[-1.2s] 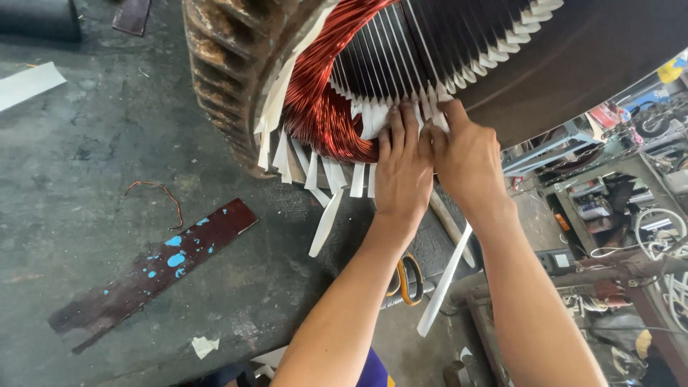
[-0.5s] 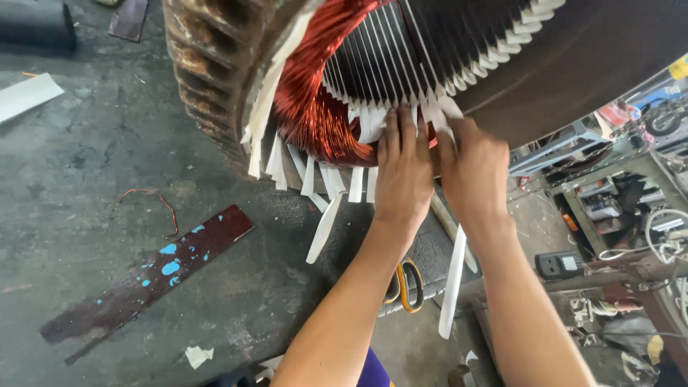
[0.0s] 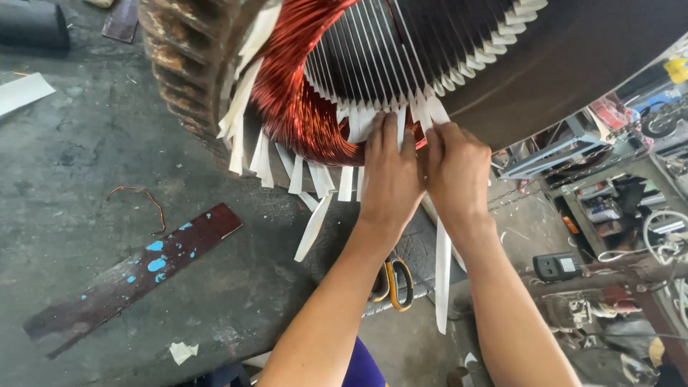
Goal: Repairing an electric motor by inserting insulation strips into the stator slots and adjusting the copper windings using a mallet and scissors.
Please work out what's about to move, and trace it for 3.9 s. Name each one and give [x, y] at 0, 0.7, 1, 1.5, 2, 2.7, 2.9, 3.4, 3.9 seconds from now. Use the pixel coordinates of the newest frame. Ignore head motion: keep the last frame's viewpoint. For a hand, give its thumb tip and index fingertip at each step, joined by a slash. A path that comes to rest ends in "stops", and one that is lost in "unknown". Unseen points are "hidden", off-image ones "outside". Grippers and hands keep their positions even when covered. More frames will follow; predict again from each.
white insulation strip: [443, 226] [448, 217] [448, 229] [442, 210] [450, 219] [429, 199] [442, 201] [425, 196] [445, 148]
left hand: [413, 158]/[408, 133] [412, 144]/[411, 125] [422, 119]/[422, 115] [421, 181]/[418, 183] [419, 182]/[417, 185] [418, 180]/[416, 182] [414, 181]/[414, 184] [410, 177]/[413, 181] [442, 203]/[442, 203]
right hand: [431, 129]/[432, 131] [428, 116]/[434, 124] [433, 128]/[436, 135] [421, 105]/[429, 116] [429, 116]/[437, 123] [422, 105]/[428, 108] [425, 106]/[428, 110] [423, 102]/[427, 104] [432, 175]/[443, 170]

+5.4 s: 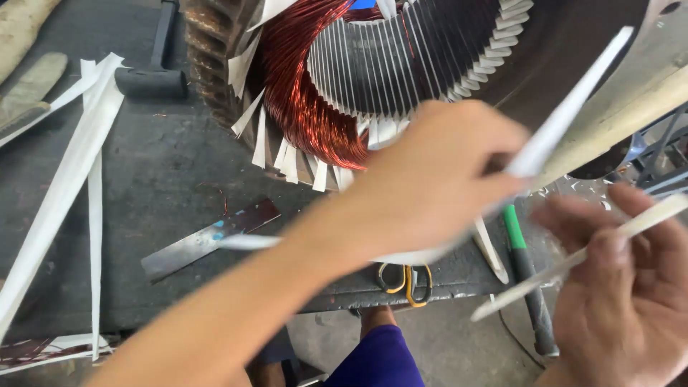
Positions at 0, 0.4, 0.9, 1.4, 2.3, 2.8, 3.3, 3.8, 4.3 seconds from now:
white insulation strip: [457, 239] [522, 288] [477, 274] [447, 269] [461, 257] [460, 262] [444, 264] [434, 261] [435, 266]
thin cream pushing stick: [581, 256] [561, 250] [538, 243] [540, 293] [520, 215] [512, 187] [508, 192] [502, 186] [504, 179]
left hand: [514, 196]/[509, 210] [542, 216]/[563, 231] [505, 164]/[512, 163] [472, 164]/[462, 145] [430, 163]/[419, 141] [431, 159]/[421, 135] [427, 163]/[420, 136] [422, 160]/[419, 130] [416, 166]/[417, 143]
right hand: [611, 237]/[622, 194] [555, 201]/[564, 168] [518, 207]/[524, 174] [470, 182]/[476, 162] [439, 136]/[446, 132] [438, 137]/[448, 138] [435, 130]/[444, 131] [432, 127]/[444, 131] [433, 124]/[440, 129]

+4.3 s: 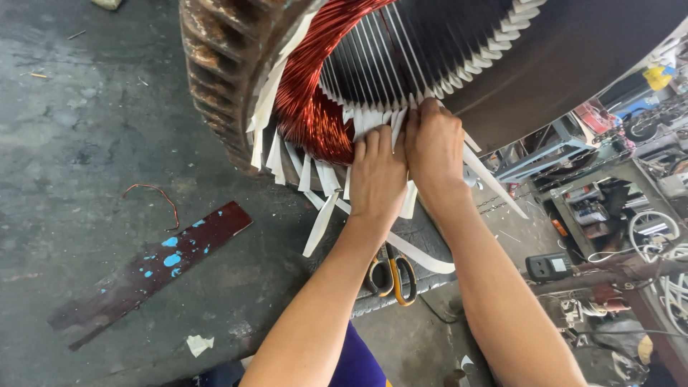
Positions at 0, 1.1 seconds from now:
white insulation strip: [435, 264] [429, 247]
thin cream pushing stick: [484, 174] [488, 194]

